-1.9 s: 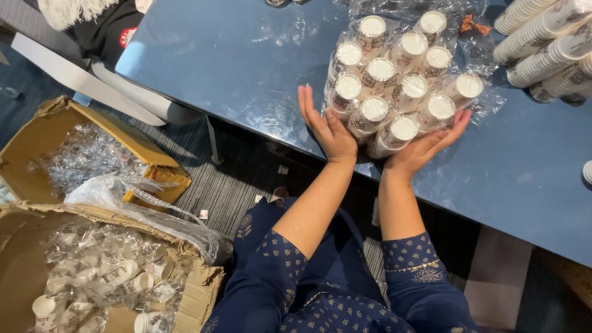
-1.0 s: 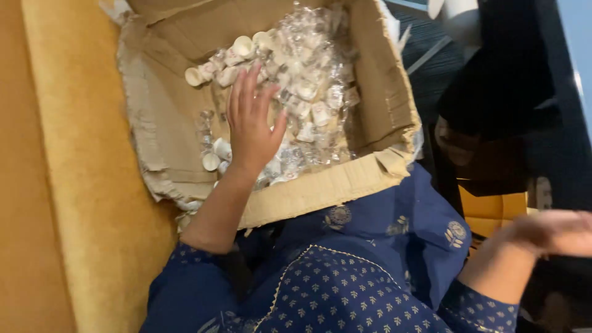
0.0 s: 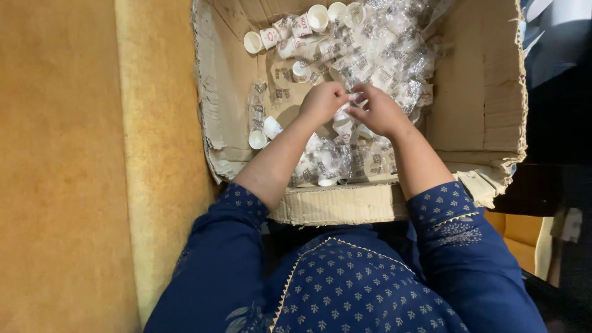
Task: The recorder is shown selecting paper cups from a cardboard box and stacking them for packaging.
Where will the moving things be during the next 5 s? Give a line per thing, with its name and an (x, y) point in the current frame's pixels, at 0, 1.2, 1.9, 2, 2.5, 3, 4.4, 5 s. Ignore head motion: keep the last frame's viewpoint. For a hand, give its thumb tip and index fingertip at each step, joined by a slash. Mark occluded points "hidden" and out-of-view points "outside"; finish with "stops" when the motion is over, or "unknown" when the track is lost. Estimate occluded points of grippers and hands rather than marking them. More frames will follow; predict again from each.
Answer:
stack of nested paper cups: (356, 100) (375, 97) (379, 101) (379, 103) (380, 103) (375, 104) (383, 95) (375, 101)
white paper cup with red print: hidden hidden hidden hidden hidden hidden (333, 125) (341, 133)
left hand: (351, 101)/(336, 104) (344, 129)/(346, 124) (346, 138)/(346, 120) (338, 144)/(343, 133) (342, 138)/(345, 134) (357, 86)/(348, 75) (334, 117)/(328, 95) (376, 84)/(369, 76)
right hand: (350, 109)/(357, 92) (372, 113)/(382, 82) (373, 121)/(379, 90) (372, 122)/(380, 90) (373, 122)/(379, 90) (376, 125)/(384, 91) (375, 107)/(391, 85) (374, 125)/(384, 82)

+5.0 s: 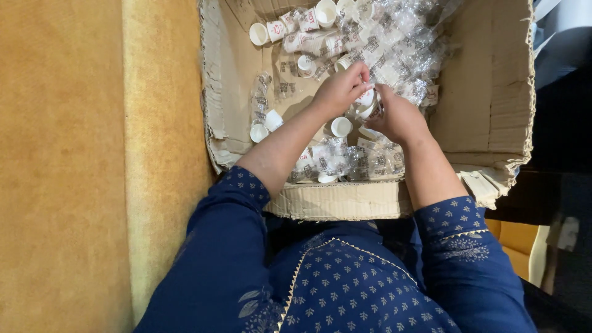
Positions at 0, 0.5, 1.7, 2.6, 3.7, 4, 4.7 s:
stack of nested paper cups: (369, 104) (366, 104) (371, 101) (356, 101) (361, 108) (359, 106) (365, 104)
left hand: (370, 87)/(363, 79) (363, 69)/(363, 61) (321, 78)/(321, 56) (348, 80)/(341, 64) (366, 93)/(361, 81) (312, 83)/(300, 75) (297, 72)/(292, 58)
right hand: (368, 127)/(378, 86) (367, 122)/(376, 91) (363, 118)/(379, 86) (355, 119)/(363, 83) (354, 127)/(367, 81) (355, 126)/(365, 91) (359, 123)/(374, 86)

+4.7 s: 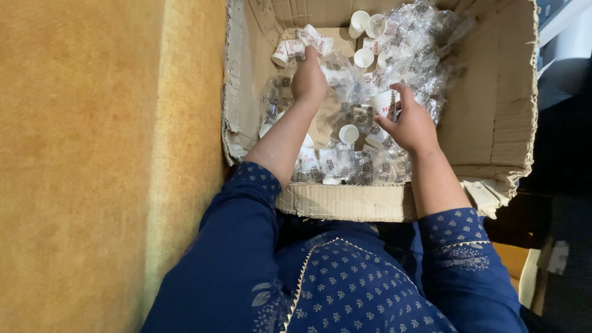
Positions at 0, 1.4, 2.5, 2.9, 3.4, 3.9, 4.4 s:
stack of nested paper cups: (383, 103) (387, 101) (375, 114) (381, 105) (354, 67) (371, 73) (357, 89)
white paper cup with red print: hidden hidden (351, 52) (377, 84) hidden hidden hidden
crumpled clear plastic wrappers: (413, 51) (413, 51) (413, 51) (413, 51) (406, 65) (300, 79) (300, 79)
left hand: (318, 68)/(315, 55) (323, 126)/(318, 113) (353, 64)/(346, 40) (376, 94)/(369, 89) (367, 82)/(354, 59) (368, 89)/(360, 67) (364, 97)/(345, 88)
right hand: (376, 121)/(394, 86) (378, 120)/(396, 84) (370, 134)/(381, 95) (374, 127)/(399, 83) (410, 103)/(455, 77) (393, 95)/(390, 86) (405, 98)/(407, 93)

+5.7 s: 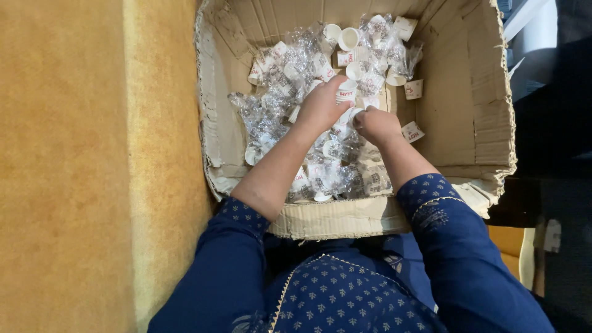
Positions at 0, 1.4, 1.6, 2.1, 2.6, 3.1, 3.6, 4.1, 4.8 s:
stack of nested paper cups: (346, 92) (348, 96) (353, 108) (358, 102) (360, 103) (363, 106) (354, 115) stops
white paper cup with red print: (356, 117) (357, 104) hidden hidden hidden hidden hidden hidden hidden
white paper cup with red print: (413, 131) (413, 131) (413, 131) (413, 131) hidden hidden hidden hidden (400, 136)
white paper cup with red print: hidden hidden hidden (378, 106) (391, 98) (387, 99) (383, 100) (377, 99) (378, 100)
left hand: (352, 105)/(344, 79) (351, 124)/(360, 77) (356, 121)/(361, 87) (358, 113)/(355, 87) (359, 115)/(351, 82) (360, 117)/(364, 91) (351, 123)/(357, 93) stops
right hand: (357, 128)/(358, 122) (364, 104)/(363, 108) (362, 108)/(361, 112) (373, 126)/(383, 111) (404, 101)/(407, 92) (385, 104)/(381, 98) (396, 112)/(392, 106) (386, 102)/(382, 100) (397, 130)/(398, 123)

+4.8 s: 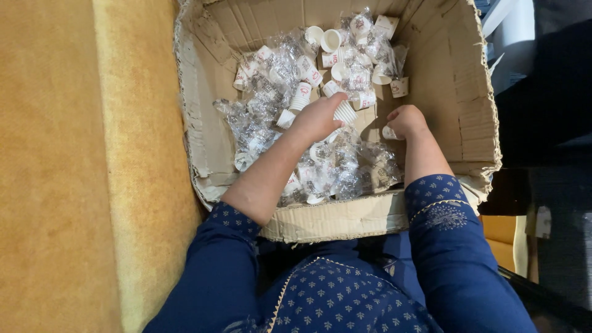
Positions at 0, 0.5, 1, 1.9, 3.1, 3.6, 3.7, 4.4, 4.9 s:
stack of nested paper cups: (345, 112) (350, 114) (350, 117) (351, 103) (384, 91) (381, 93) (379, 94) (366, 110) (368, 108)
white paper cup with red print: (391, 132) (364, 102) hidden hidden hidden hidden hidden hidden hidden
white paper cup with red print: hidden hidden hidden hidden (330, 142) (330, 142) (330, 142) (330, 142) (345, 122)
left hand: (342, 124)/(345, 96) (345, 130)/(351, 92) (346, 129)/(353, 100) (348, 116)/(356, 82) (355, 104)/(355, 92) (332, 132)/(331, 123) (327, 136)/(326, 128) (364, 98)/(360, 107) (341, 117)/(346, 106)
right hand: (389, 126)/(390, 119) (366, 107)/(371, 88) (387, 121)/(372, 106) (362, 102)/(368, 99) (371, 102)/(387, 76) (374, 99)/(384, 74) (372, 100)/(382, 75) (361, 122)/(370, 86) (365, 119)/(373, 91)

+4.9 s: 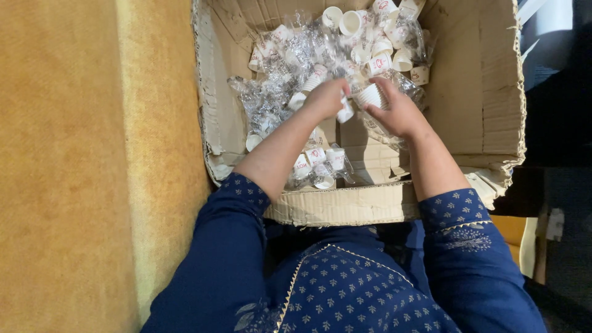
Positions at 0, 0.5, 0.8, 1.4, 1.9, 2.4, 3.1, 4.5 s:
stack of nested paper cups: (369, 96) (374, 95) (381, 92) (373, 99) (383, 88) (377, 93) (368, 102) (363, 91)
white paper cup with red print: (344, 111) (359, 87) hidden hidden hidden hidden hidden hidden
white paper cup with red print: (336, 158) (336, 158) (337, 159) (345, 118) (351, 118) (340, 144) hidden hidden
left hand: (340, 106)/(345, 94) (361, 90)/(359, 87) (341, 155)/(348, 150) (346, 95)/(343, 81) (354, 88)/(352, 88) (338, 142)/(339, 134) (346, 170)/(358, 168) (350, 73)/(343, 76)
right hand: (365, 108)/(373, 78) (368, 111)/(375, 76) (374, 105)/(385, 73) (369, 113)/(376, 79) (374, 106)/(387, 70) (370, 109)/(380, 71) (364, 119)/(367, 80) (362, 114)/(373, 68)

